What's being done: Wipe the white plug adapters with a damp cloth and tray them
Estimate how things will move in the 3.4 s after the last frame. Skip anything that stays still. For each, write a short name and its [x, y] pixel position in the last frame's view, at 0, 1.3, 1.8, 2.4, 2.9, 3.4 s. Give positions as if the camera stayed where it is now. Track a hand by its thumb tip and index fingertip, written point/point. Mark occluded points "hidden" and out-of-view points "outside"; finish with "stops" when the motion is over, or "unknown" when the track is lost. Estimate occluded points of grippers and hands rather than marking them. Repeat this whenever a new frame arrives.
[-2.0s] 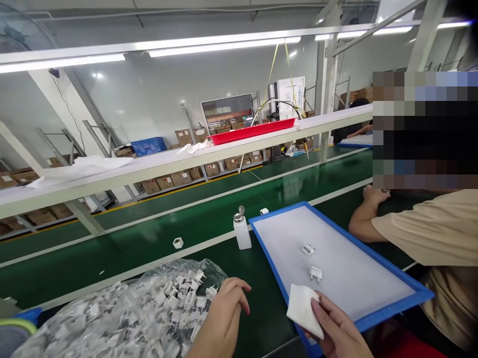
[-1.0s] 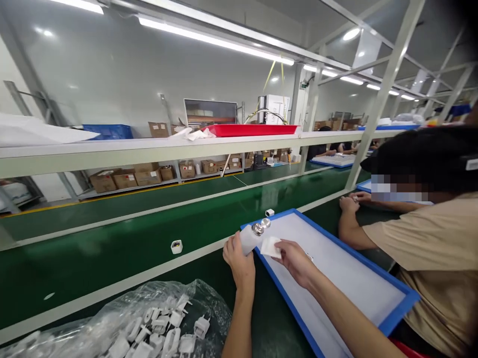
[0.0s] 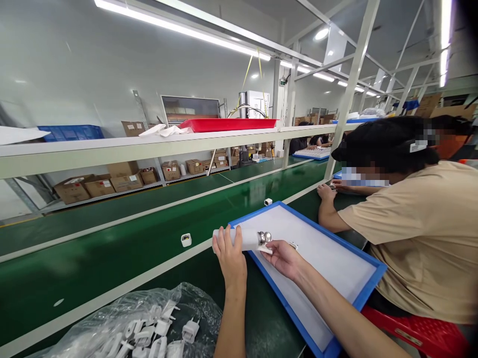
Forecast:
white dispenser bottle with metal cap: [246, 240] [222, 238] [216, 236] [218, 241] stops
folded white wiping cloth: [264, 249] [267, 253] [289, 294] [285, 324] [261, 345] outside
white plug adapter: [190, 330] [190, 330] [190, 330] [237, 336] [251, 354] outside
left hand: [231, 247]/[240, 227] [226, 247]/[213, 234] [230, 262]/[220, 246] outside/[237, 329] outside/[259, 339] outside/[258, 340]
right hand: [267, 231]/[262, 233] [266, 249]/[265, 245] [291, 300]/[290, 288] [281, 317]/[272, 317] [272, 356]/[250, 342] outside

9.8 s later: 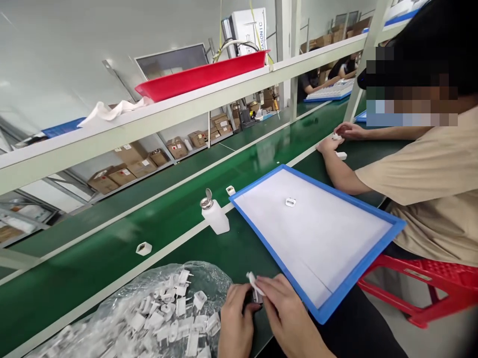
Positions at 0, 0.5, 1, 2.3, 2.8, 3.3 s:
folded white wiping cloth: [255, 283] [266, 310] [262, 286] hidden hidden [265, 316]
white plug adapter: [255, 295] [256, 302] [258, 300] [251, 316] [249, 303] [249, 301]
left hand: [247, 304]/[257, 290] [243, 306]/[259, 291] [244, 305]/[259, 292] [251, 328]/[263, 312] [256, 310]/[249, 291] [257, 302]/[252, 288]
right hand: [269, 293]/[251, 278] [274, 325]/[256, 312] [261, 288]/[263, 309] unknown

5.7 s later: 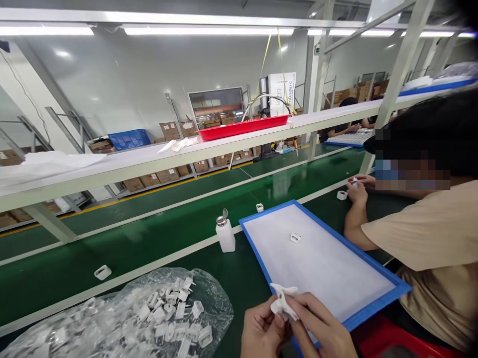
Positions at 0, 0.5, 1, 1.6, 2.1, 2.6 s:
folded white wiping cloth: hidden hidden hidden [255, 314] [258, 329] [257, 323]
white plug adapter: [278, 307] [333, 275] stops
white plug adapter: hidden hidden [200, 307] [252, 325] [254, 329] [254, 333]
left hand: [285, 312]/[293, 308] [316, 283]/[298, 253] [198, 316]/[207, 305] [246, 337]/[257, 317] [243, 335]/[261, 323] [246, 340]/[260, 319]

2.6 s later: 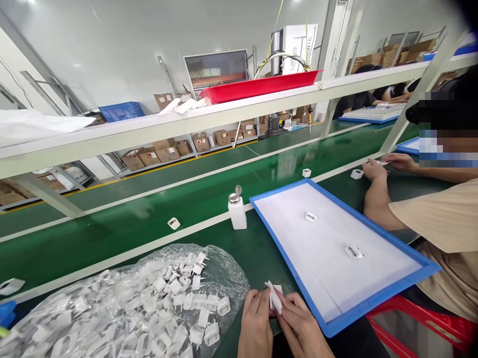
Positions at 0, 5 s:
folded white wiping cloth: [275, 296] [297, 299]
left hand: [262, 309]/[275, 291] [257, 306]/[266, 281]
right hand: [281, 314]/[264, 301] [296, 312]/[290, 302]

